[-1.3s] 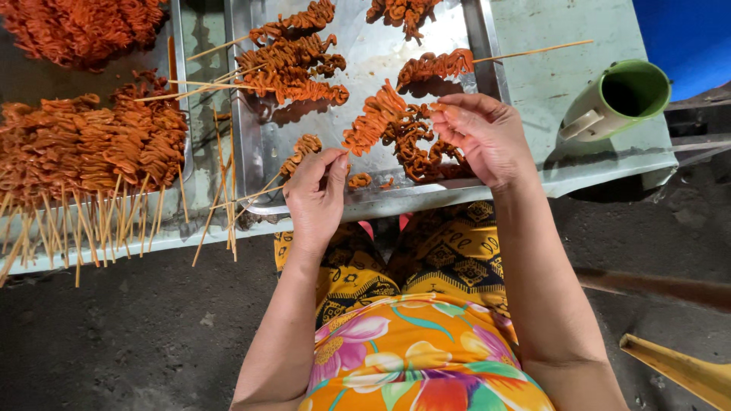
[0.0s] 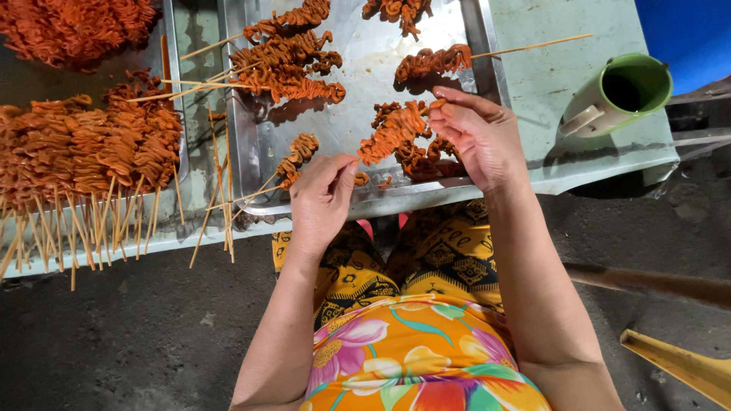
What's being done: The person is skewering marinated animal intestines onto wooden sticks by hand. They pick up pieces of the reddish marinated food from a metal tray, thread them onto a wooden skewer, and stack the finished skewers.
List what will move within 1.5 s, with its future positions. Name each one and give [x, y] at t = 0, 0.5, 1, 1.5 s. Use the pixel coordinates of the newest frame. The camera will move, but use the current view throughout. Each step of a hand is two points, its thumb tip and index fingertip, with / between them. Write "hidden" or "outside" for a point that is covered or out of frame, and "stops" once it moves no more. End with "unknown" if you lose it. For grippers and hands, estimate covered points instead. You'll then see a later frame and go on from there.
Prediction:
right hand: [451, 105]/[444, 89] [444, 107]/[440, 97] [435, 110]/[433, 100] [429, 114]/[428, 98]

